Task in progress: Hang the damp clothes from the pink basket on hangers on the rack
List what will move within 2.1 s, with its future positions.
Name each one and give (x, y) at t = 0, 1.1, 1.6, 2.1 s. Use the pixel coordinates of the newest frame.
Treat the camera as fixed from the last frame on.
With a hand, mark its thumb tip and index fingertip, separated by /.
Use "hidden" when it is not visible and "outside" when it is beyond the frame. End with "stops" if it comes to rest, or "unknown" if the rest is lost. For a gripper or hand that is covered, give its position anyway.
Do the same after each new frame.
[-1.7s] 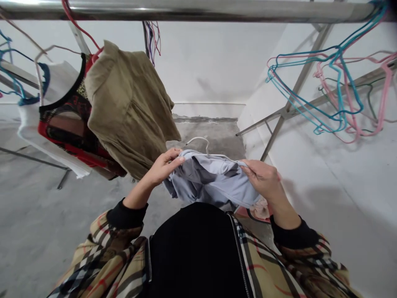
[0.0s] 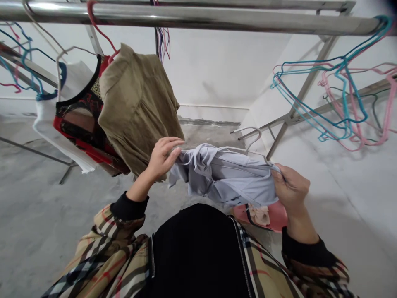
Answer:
light grey garment: (226, 178) (218, 175) (219, 153) (191, 112)
white wire hanger: (248, 151) (223, 145) (217, 73) (173, 41)
left hand: (179, 149)/(182, 143) (197, 149)/(197, 145) (186, 151)/(181, 138) (181, 167)/(182, 160)
right hand: (273, 171)/(268, 167) (258, 177)/(252, 173) (265, 132)/(260, 145) (196, 108)/(198, 104)

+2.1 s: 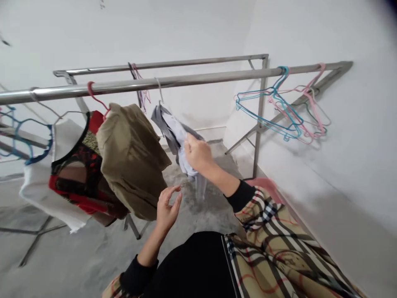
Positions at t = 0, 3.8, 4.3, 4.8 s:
white underwear: hidden (252, 179) (249, 189) (236, 178)
left hand: (180, 195)/(180, 188) (236, 151)/(231, 155) (238, 162)/(231, 156) (238, 155)/(233, 154)
right hand: (185, 140)/(185, 136) (270, 165)/(266, 158) (256, 170)/(248, 171) (237, 197)/(234, 180)

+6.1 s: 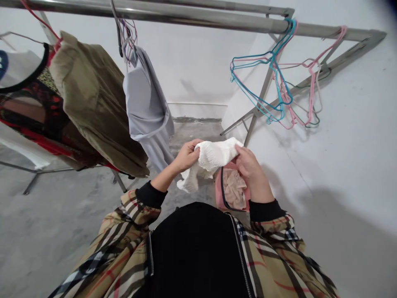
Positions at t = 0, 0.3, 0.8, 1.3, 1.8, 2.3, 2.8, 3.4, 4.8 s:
white underwear: (211, 159) (196, 174) (213, 165) (216, 152) (206, 154) (198, 151) (200, 152) (206, 161) (201, 158)
left hand: (206, 149)/(207, 149) (211, 154)/(211, 156) (208, 152)/(208, 155) (221, 163)/(214, 157) (202, 130)/(199, 135) (196, 120)/(202, 125) (191, 121)/(197, 125) (205, 159)/(199, 152) (189, 139)/(189, 145)
right hand: (233, 144)/(228, 143) (209, 161)/(213, 140) (224, 144)/(220, 142) (226, 139)/(224, 138) (222, 143)/(217, 139) (208, 163)/(206, 162) (216, 165)/(202, 168) (217, 159)/(205, 144) (210, 165)/(216, 150)

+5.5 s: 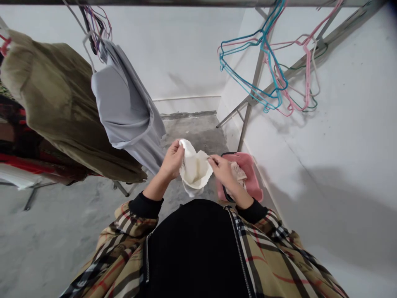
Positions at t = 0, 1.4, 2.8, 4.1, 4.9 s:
white underwear: (195, 169) (205, 174) (216, 172) (184, 176) (180, 168)
teal wire hanger: (256, 66) (256, 66) (256, 66) (256, 66) (219, 134)
left hand: (187, 142)/(186, 145) (211, 163)/(213, 152) (202, 168)/(204, 162) (191, 150)/(190, 150) (178, 144)/(174, 149)
right hand: (209, 158)/(205, 160) (209, 155)/(204, 159) (226, 150)/(223, 150) (277, 78)/(288, 67) (263, 151)/(253, 150)

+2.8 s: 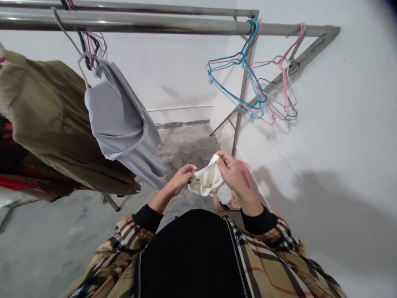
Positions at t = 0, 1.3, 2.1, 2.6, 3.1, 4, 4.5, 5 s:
white underwear: (208, 180) (176, 186) (172, 178) (171, 170) (179, 167) (165, 168) (180, 164) (188, 158)
teal wire hanger: (239, 81) (239, 81) (209, 143) (212, 171) (205, 164) (213, 174) (200, 165) (211, 151)
left hand: (194, 177)/(197, 171) (182, 159)/(182, 159) (171, 154)/(167, 158) (168, 147)/(169, 150) (162, 146)/(164, 148) (150, 143)/(152, 144) (188, 160)/(190, 153) (175, 135)/(177, 129)
right hand: (216, 158)/(214, 158) (258, 93)/(267, 83) (250, 158)/(242, 158) (253, 185)/(243, 181) (241, 181)/(233, 172) (252, 188)/(243, 182) (222, 179)/(215, 176) unknown

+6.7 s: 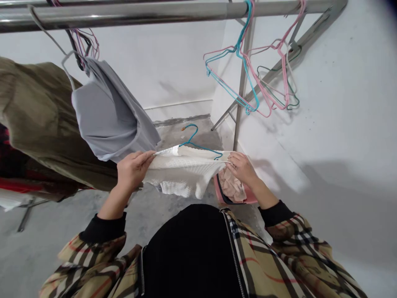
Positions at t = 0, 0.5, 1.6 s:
white underwear: (183, 171) (186, 168) (196, 170)
teal wire hanger: (191, 151) (192, 152) (216, 155)
left hand: (153, 157)/(157, 153) (154, 158)/(157, 156) (141, 156)/(144, 153)
right hand: (226, 164)/(224, 164) (230, 156)/(226, 148) (246, 157)/(240, 152)

